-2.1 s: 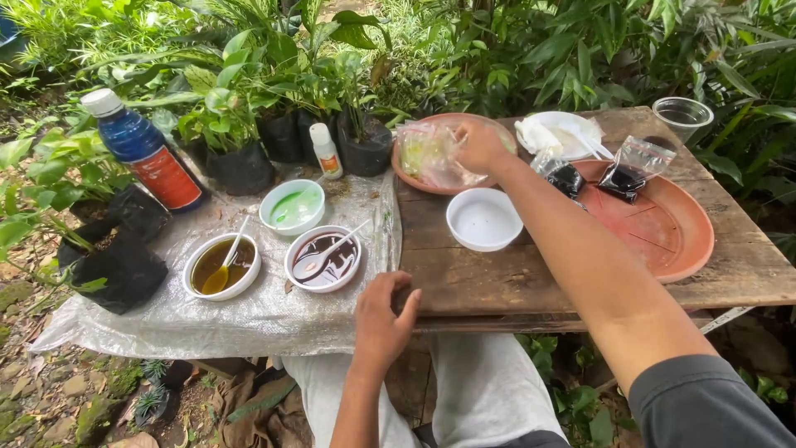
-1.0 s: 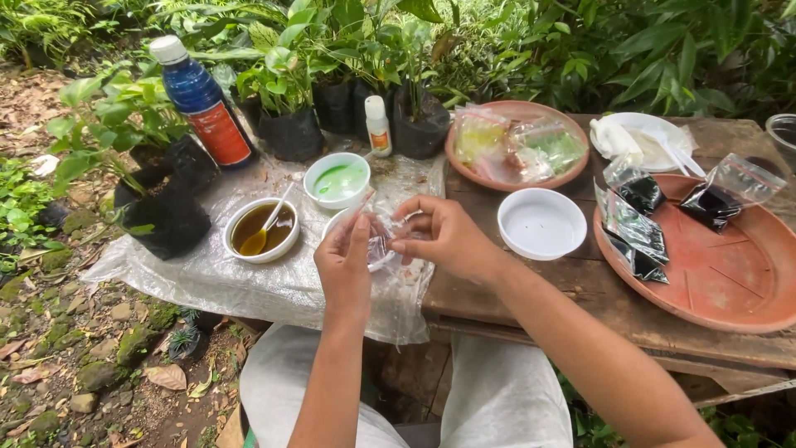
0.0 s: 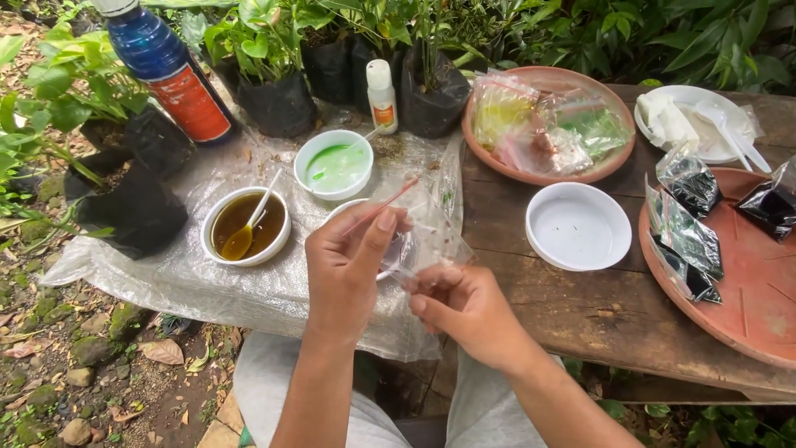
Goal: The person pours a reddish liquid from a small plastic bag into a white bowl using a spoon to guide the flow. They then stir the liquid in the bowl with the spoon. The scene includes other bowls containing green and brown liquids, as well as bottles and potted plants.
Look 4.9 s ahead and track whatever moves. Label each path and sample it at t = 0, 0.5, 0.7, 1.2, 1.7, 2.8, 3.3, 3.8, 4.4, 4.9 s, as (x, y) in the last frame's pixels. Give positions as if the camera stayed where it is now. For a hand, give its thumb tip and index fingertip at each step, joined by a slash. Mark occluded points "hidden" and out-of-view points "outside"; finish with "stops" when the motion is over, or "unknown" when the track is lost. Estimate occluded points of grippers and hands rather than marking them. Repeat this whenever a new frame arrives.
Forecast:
small clear zip bag: (414, 234) (379, 239) (381, 241) (377, 247) (380, 268) (397, 288) (392, 289) (394, 295) (405, 304) (398, 305)
left hand: (391, 215)/(404, 214) (367, 226)/(378, 224) (382, 232)/(384, 238) (396, 255)/(367, 273) (421, 269)/(378, 279) (385, 308)/(447, 233) (417, 326)/(421, 234) (430, 326)/(420, 267) (435, 332)/(417, 280) (432, 324)/(428, 277)
right hand: (411, 299)/(409, 292) (450, 247)/(448, 240) (436, 191)/(442, 189) (401, 252)/(387, 234) (410, 266)/(387, 272) (419, 262)/(404, 281) (425, 263)/(416, 276) (411, 277)/(397, 291) (413, 273)/(445, 289) (407, 296)/(413, 311)

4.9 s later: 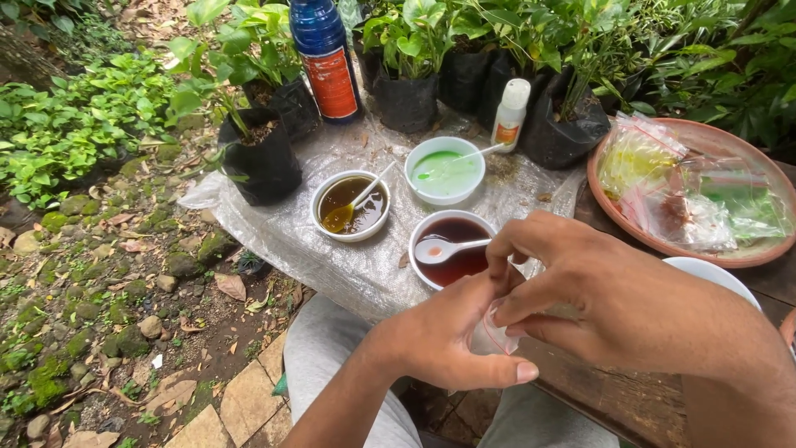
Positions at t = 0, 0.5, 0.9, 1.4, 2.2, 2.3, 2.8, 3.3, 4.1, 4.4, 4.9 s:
small clear zip bag: (494, 333) (482, 317) (476, 313) (488, 294) (475, 255) (477, 256) (475, 251) (453, 260) (407, 257) (409, 253) (412, 242)
left hand: (531, 368)/(529, 316) (509, 352)/(504, 309) (507, 343)/(497, 296) (517, 309)/(481, 263) (477, 296)/(447, 231) (447, 270)/(453, 242) (443, 256)/(444, 252) (485, 269)/(457, 232) (441, 272)/(402, 239) (441, 259)/(406, 218) (444, 245)/(413, 206)
right hand: (506, 328)/(505, 345) (510, 338)/(504, 350) (543, 309)/(489, 314) (535, 321)/(482, 312) (516, 296)/(501, 293) (520, 292)/(504, 286) (520, 278)/(511, 269) (459, 301)/(452, 294) (506, 243)/(496, 228) (506, 255)/(506, 250) (512, 257)/(507, 256)

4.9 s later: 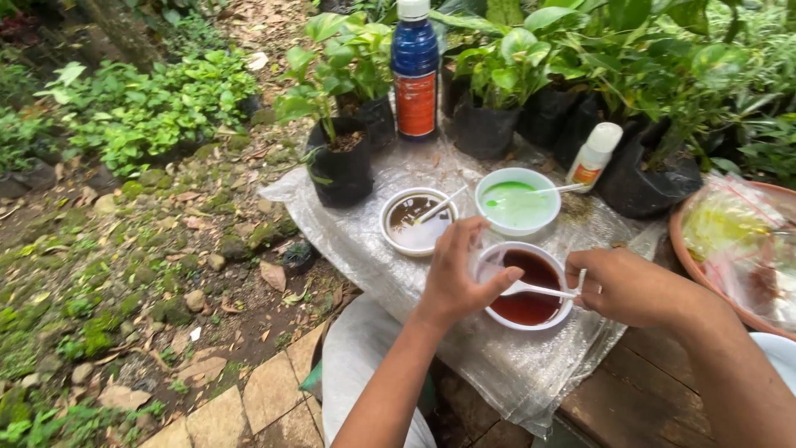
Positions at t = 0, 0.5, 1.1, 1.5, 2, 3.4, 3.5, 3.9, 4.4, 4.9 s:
white plastic spoon: (531, 287) (549, 275) (558, 271) (559, 267) (559, 266) (545, 269) (545, 267) (550, 266) (532, 267) (497, 286)
left hand: (521, 273)/(490, 230) (525, 280)/(490, 233) (527, 290)/(501, 232) (524, 290)/(499, 246) (524, 288)/(500, 247) (526, 290)/(502, 252) (526, 288)/(502, 252) (532, 289)/(503, 253) (533, 287)/(499, 258) (501, 278)/(487, 255)
right hand: (582, 298)/(575, 296) (589, 296)/(590, 294) (591, 299)/(589, 295) (593, 294)/(593, 288) (595, 292)/(595, 288) (604, 289)/(598, 292) (607, 286)/(601, 291) (608, 283)/(613, 303) (559, 287)/(562, 293) (498, 304)/(480, 302)

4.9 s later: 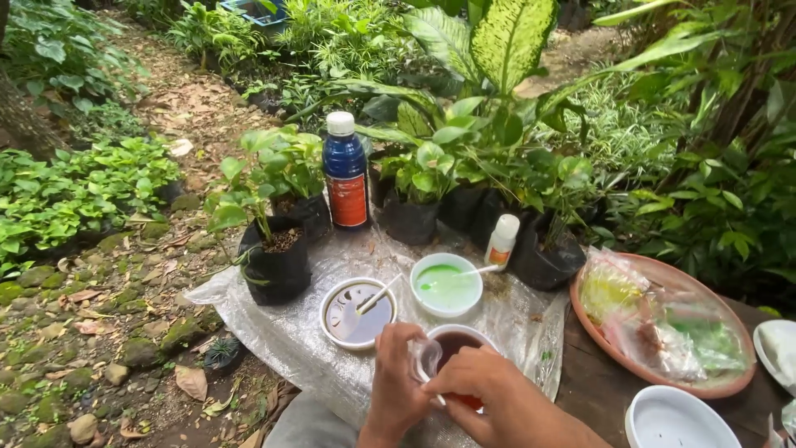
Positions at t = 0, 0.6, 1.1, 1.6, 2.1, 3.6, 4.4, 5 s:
white plastic spoon: (434, 388) (505, 327) (494, 361) (493, 362) (491, 351) (466, 346) (453, 358) (451, 354)
left hand: (439, 365)/(425, 344) (447, 365)/(422, 343) (449, 364)/(425, 334) (450, 364)/(428, 338) (455, 363)/(432, 343) (461, 368)/(431, 337) stops
right hand: (439, 396)/(422, 397) (538, 318)/(529, 318) (527, 357)/(530, 355) (553, 356)/(536, 371) (548, 349)/(531, 357) (524, 356)/(502, 357) (494, 388)/(501, 405) (486, 388)/(480, 369)

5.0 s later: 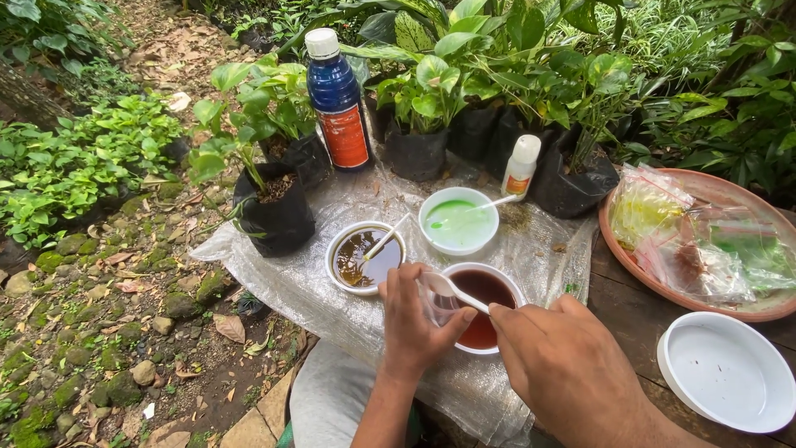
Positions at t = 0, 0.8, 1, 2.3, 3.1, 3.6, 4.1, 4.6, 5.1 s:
white plastic spoon: (460, 295) (468, 286) (498, 274) (497, 302) (504, 291) (508, 292) (509, 288) (500, 265) (482, 284)
right hand: (499, 328)/(493, 308) (511, 307)/(497, 295) (552, 273)/(541, 264) (554, 299)/(543, 304) (565, 292)/(553, 301) (579, 293)/(564, 307) (581, 290)/(564, 303) (561, 274)/(557, 284) (538, 294)/(538, 305)

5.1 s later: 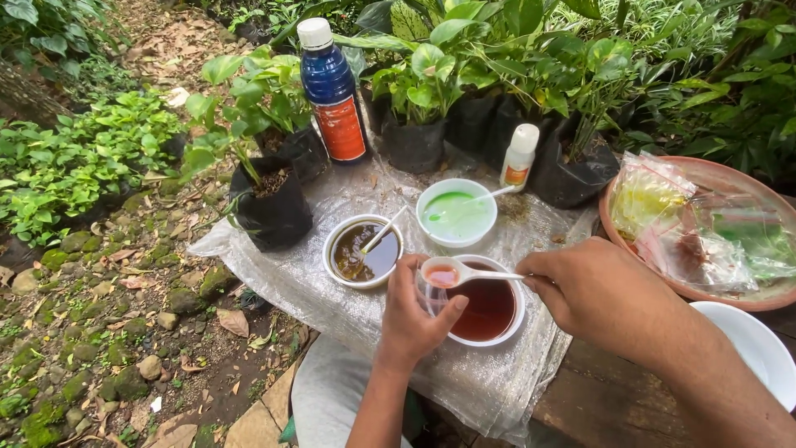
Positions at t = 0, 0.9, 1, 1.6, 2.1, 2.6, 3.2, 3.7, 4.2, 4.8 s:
white plastic spoon: (475, 274) (467, 276) (489, 262) (493, 286) (494, 280) (498, 276) (479, 266) (472, 278) (463, 282) (498, 276)
right hand: (531, 282)/(531, 294) (532, 287)/(540, 300) (564, 273)/(567, 288) (536, 286)/(538, 289) (535, 285)/(538, 287) (541, 283)/(543, 285) (547, 276)/(544, 282) (543, 299)/(549, 311) (519, 304)/(533, 314) (545, 279)/(543, 283)

